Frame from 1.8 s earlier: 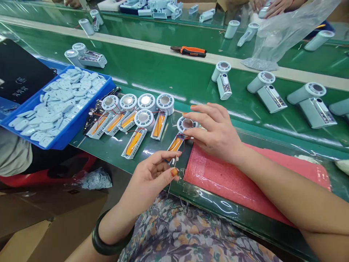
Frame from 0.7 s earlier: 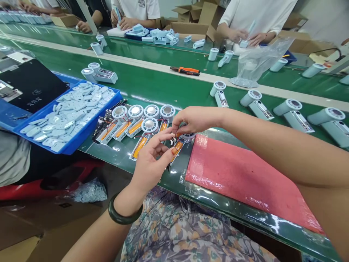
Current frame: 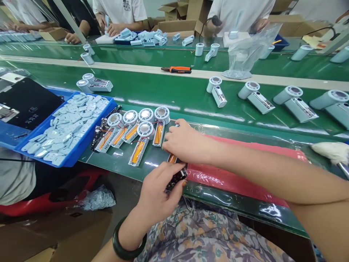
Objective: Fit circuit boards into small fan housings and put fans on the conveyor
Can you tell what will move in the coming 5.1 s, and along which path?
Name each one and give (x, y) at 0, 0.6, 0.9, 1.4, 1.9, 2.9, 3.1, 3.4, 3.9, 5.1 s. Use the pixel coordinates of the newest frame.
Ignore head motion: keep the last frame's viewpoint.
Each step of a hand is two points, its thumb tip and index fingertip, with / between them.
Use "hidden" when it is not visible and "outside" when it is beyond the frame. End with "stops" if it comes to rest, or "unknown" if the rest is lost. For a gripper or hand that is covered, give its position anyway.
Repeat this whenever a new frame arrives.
small black circuit board: (177, 179) (161, 158) (157, 150) (158, 148) (161, 147) (166, 146) stops
open fan housing with orange battery: (174, 154) (176, 144) (174, 148) (175, 150) (177, 152) (179, 154) stops
left hand: (180, 178)/(187, 166) (162, 148)/(160, 137) (165, 147)/(168, 145) (167, 144)/(166, 147) (164, 148)/(165, 140) (169, 148)/(169, 140) (168, 149)/(169, 140) (167, 148)/(168, 141) (169, 146)/(168, 139) (171, 147)/(166, 140)
right hand: (170, 146)/(171, 151) (179, 141)/(174, 136) (172, 140)/(171, 143) (169, 141)/(167, 144) (170, 140)/(168, 145) (174, 140)/(172, 144) stops

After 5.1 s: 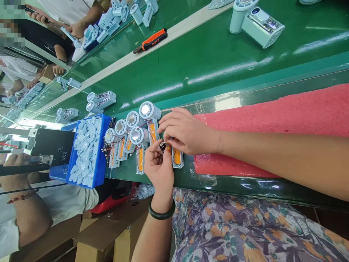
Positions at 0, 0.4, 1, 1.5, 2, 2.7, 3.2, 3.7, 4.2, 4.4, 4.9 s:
small black circuit board: (162, 147) (163, 148) (163, 147) (165, 148) (165, 148) (166, 148) (165, 147) (164, 151) (163, 152) (164, 152) (166, 156)
open fan housing with orange battery: (177, 155) (178, 155) (178, 155) (178, 156) (177, 156) (178, 155) (176, 144) stops
left hand: (168, 146)/(161, 140) (165, 147)/(161, 142) (166, 146)/(164, 142) (167, 148)/(164, 142) (168, 146)/(165, 143) (168, 147)/(166, 142) (169, 147)/(163, 139) (165, 154)/(159, 143) (166, 155)/(161, 144) (166, 154)/(162, 143) (167, 152)/(161, 141)
right hand: (166, 139)/(166, 143) (167, 140)/(167, 145) (168, 139)/(167, 144) (169, 139)/(168, 145) (169, 139)/(167, 144) (169, 138)/(168, 144) (172, 136)/(166, 134) (191, 131)/(184, 128) (176, 136)/(173, 135) (172, 139)/(169, 139) (171, 136)/(168, 139)

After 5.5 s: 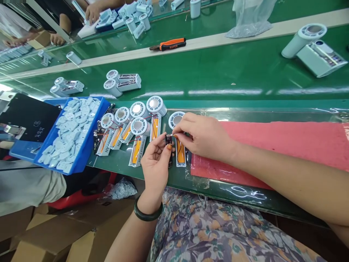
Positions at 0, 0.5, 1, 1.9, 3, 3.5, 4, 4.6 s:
left hand: (170, 145)/(164, 134) (174, 146)/(167, 134) (176, 147)/(168, 135) (174, 147)/(167, 135) (166, 147)/(159, 135) (168, 147)/(163, 134) (170, 147)/(163, 134) (173, 146)/(171, 141)
right hand: (178, 133)/(175, 135) (178, 135)/(178, 137) (176, 134)/(176, 136) (176, 135)/(177, 137) (187, 143)/(188, 140) (187, 143)/(185, 146) (186, 137)/(185, 141) (177, 139)/(174, 140)

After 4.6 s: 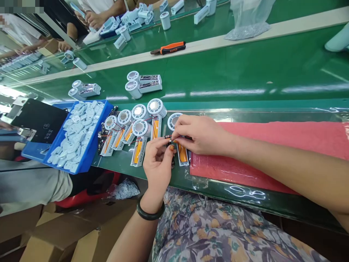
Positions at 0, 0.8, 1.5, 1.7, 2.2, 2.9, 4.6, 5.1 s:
left hand: (172, 147)/(170, 142) (172, 143)/(162, 133) (175, 144)/(169, 137) (175, 145)/(169, 137) (175, 145)/(171, 135) (174, 146)/(174, 136) unknown
right hand: (176, 139)/(173, 141) (178, 134)/(176, 136) (177, 135)/(177, 138) (177, 135)/(178, 138) (177, 135)/(176, 139) (180, 133)/(177, 137) outside unknown

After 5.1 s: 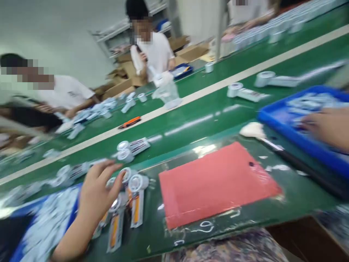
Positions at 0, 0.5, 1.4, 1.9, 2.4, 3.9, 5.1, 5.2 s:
light blue handheld fan: (134, 151) (136, 151) (193, 184) (206, 192) (204, 195) (192, 121) stops
light blue handheld fan: (132, 144) (132, 144) (132, 144) (132, 144) (132, 144) (148, 139) (202, 186) (203, 190)
light blue handle cover with black oval: hidden hidden (203, 182) (211, 189) (211, 194) (196, 123) stops
light blue handle cover with black oval: hidden hidden hidden hidden hidden (254, 137) (211, 180) (211, 187)
left hand: (126, 170)/(122, 165) (133, 159)/(132, 153) (202, 188)/(201, 177) (205, 196)/(204, 192) (203, 198)/(205, 190) (153, 139)/(150, 138) (207, 191)/(206, 188) (207, 195)/(209, 188)

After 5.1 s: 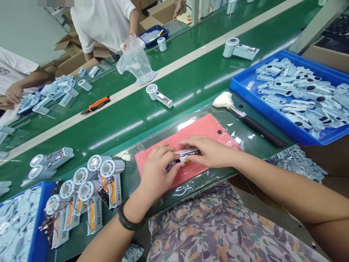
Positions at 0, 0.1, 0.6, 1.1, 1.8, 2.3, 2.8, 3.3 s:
light blue handheld fan: (179, 158) (181, 162) (182, 163) (143, 105) (130, 104) stops
light blue handheld fan: (51, 166) (51, 166) (51, 166) (61, 159) (66, 157) (60, 159) (138, 142) (165, 159)
light blue handle cover with black oval: (187, 152) (186, 157) (182, 160) (144, 113) (145, 110) stops
light blue handle cover with black oval: hidden hidden hidden hidden (209, 142) (208, 139) (196, 136) (178, 153)
left hand: (180, 161)/(180, 159) (181, 165)/(183, 159) (179, 165)/(183, 157) (135, 106)/(138, 110) (73, 154)/(78, 152) (57, 165)/(56, 162) (133, 147)/(136, 139) (173, 160)/(172, 154)
right hand: (184, 159)/(177, 149) (186, 164)/(177, 156) (184, 163)/(178, 155) (243, 93)/(232, 90) (200, 137)/(197, 142) (206, 142)/(202, 142) (200, 139)/(195, 140) (179, 155)/(178, 157)

